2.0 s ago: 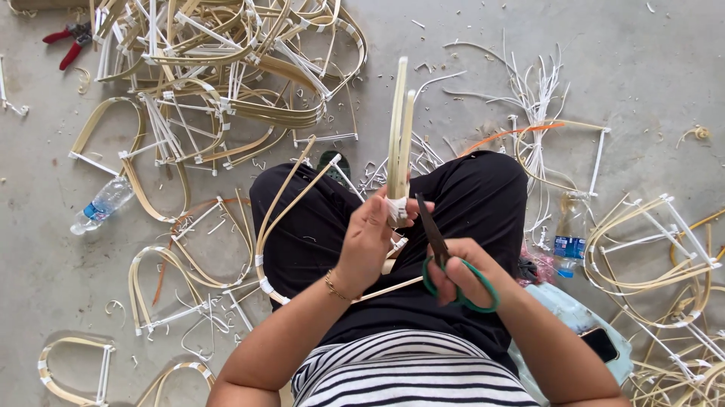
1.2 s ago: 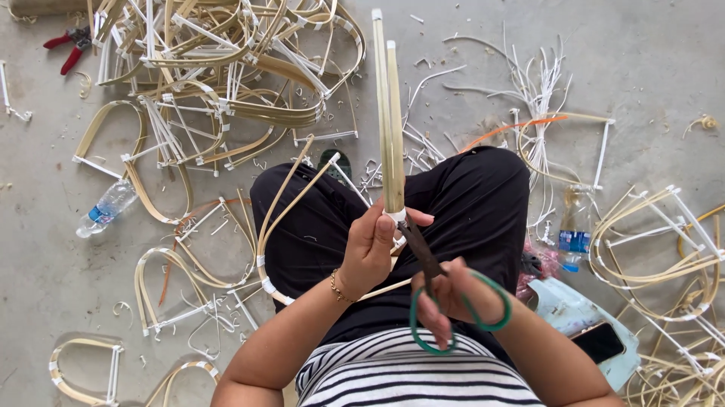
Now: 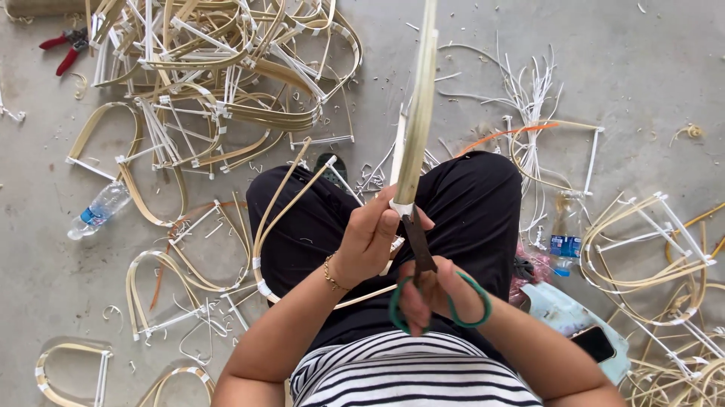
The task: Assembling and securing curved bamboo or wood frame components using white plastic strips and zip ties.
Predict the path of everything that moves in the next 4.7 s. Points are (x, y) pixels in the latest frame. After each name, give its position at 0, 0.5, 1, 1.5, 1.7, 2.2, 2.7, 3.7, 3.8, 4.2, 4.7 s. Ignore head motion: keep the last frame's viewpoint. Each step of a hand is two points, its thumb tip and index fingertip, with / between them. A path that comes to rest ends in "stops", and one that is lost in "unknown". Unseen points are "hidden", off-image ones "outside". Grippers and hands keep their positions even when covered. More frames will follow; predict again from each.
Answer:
green-handled scissors: (428, 277) (433, 275) (419, 269) (481, 210) (427, 217) (419, 244) (409, 233) (443, 231) (466, 230) (471, 282) (473, 282)
bamboo arch frame with white crossbar: (417, 113) (391, 107) (386, 105) (359, 101) (353, 114) (364, 152) (371, 157) (418, 146) (420, 151) (444, 97) (473, 120)
curved bamboo strip: (423, 124) (394, 125) (398, 118) (374, 114) (365, 126) (367, 163) (373, 168) (427, 162) (428, 168) (431, 105) (497, 133)
white plastic strip: hidden hidden hidden hidden hidden hidden hidden hidden hidden (458, 169) (452, 141)
left hand: (395, 213)/(415, 183) (382, 208)/(399, 180) (381, 214)/(397, 182) (374, 176)/(389, 162) (360, 158)/(373, 128) (349, 138)/(377, 117) (358, 150)/(387, 129) (416, 168)/(445, 151) (416, 162)/(444, 148) (369, 126)/(393, 120) (441, 190)/(449, 180)
right hand: (442, 267)/(413, 300) (460, 263)/(419, 285) (439, 265)/(392, 284) (448, 236)/(449, 222) (396, 230)/(411, 208) (421, 241)/(410, 259) (408, 235)/(409, 251) (444, 246)/(445, 250) (456, 253)/(459, 251) (468, 305)/(475, 271) (456, 189)/(455, 171)

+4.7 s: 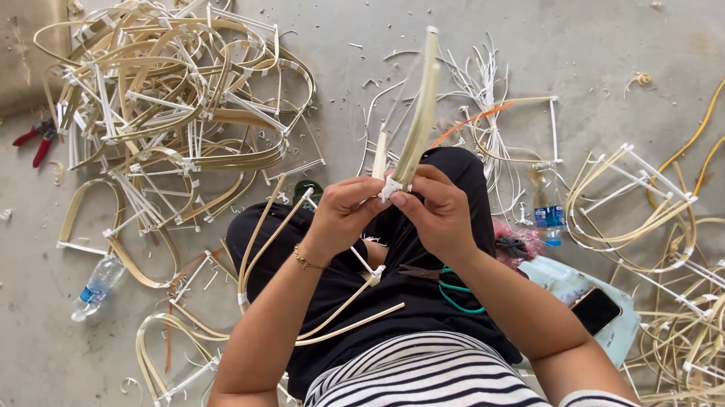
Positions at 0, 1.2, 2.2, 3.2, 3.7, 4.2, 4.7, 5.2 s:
bamboo arch frame with white crossbar: (419, 119) (634, 125) (502, 109) stops
curved bamboo strip: (419, 136) (288, 102) (375, 127) (301, 231) (233, 311) (400, 128) stops
white plastic strip: (381, 153) hidden (437, 110) (437, 216) (458, 203) (457, 287) (387, 250) (379, 269)
double bamboo arch frame with white ties: (255, 283) (255, 283) (255, 283) (255, 283) (255, 283) (255, 283) (276, 319) (274, 296)
left hand: (385, 201)/(390, 190) (297, 130)/(303, 114) (381, 142)/(395, 128) (379, 276)/(373, 271) (338, 320)/(321, 330) unknown
right hand: (395, 198)/(390, 180) outside/(681, 171) (419, 235)/(414, 205) (506, 182)/(505, 161) (475, 338)/(481, 322) (474, 284)/(462, 295) (383, 240)/(381, 250) (371, 251)/(372, 261)

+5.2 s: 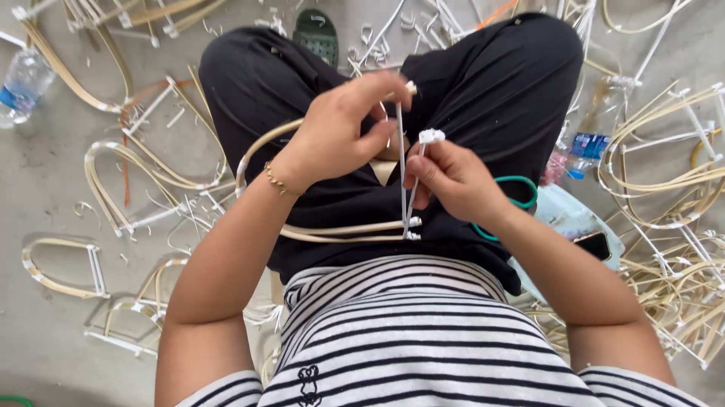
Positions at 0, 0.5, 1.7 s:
double bamboo arch frame with white ties: (300, 209) (302, 195) (308, 194)
left hand: (394, 126)/(407, 90) (413, 155)/(411, 141) (419, 158)/(417, 125)

